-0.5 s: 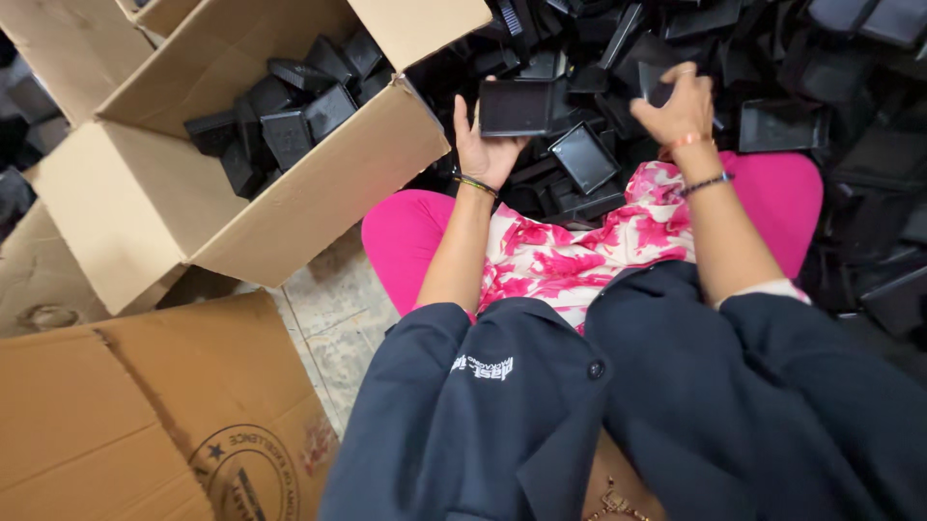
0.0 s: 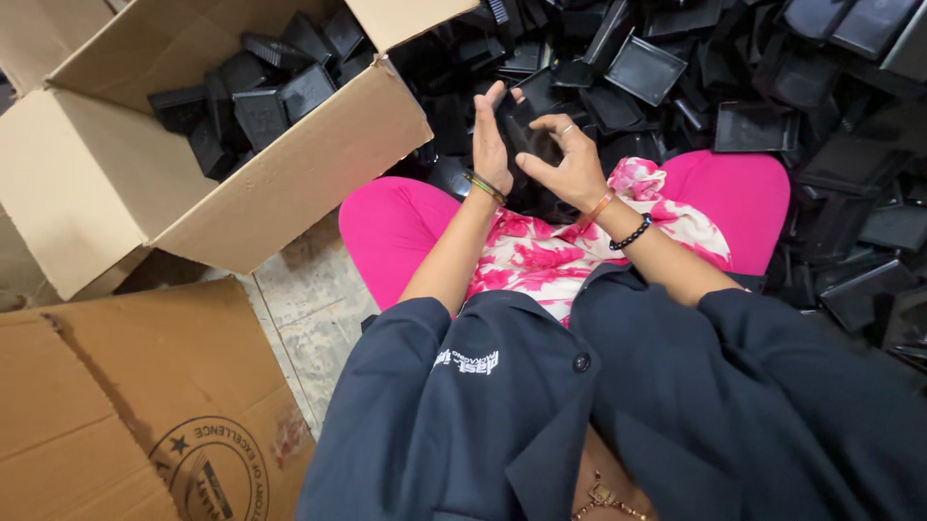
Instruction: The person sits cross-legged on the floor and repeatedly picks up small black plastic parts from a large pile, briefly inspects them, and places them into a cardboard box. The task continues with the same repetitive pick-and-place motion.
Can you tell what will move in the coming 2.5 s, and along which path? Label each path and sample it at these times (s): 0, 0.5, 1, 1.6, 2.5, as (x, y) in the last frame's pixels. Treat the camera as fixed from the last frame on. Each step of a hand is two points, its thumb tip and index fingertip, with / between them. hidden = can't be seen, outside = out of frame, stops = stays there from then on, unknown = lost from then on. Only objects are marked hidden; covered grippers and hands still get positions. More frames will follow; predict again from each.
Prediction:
black plastic case half: (513, 127) (517, 129) (505, 139) (215, 45) hidden
black plastic case lid: (533, 133) (534, 135) (509, 141) (219, 49) hidden
shiny black plastic tray: (645, 69) (645, 69) (645, 69) (636, 68) (614, 93)
left hand: (472, 97)/(503, 77) (475, 101)/(516, 88) (509, 127)/(493, 106) (248, 47)/(158, 32) (491, 43)/(490, 49)
right hand: (523, 157)/(535, 125) (523, 156)/(535, 124) (533, 155)/(530, 137) (629, 67)/(658, 27) (599, 131)/(625, 96)

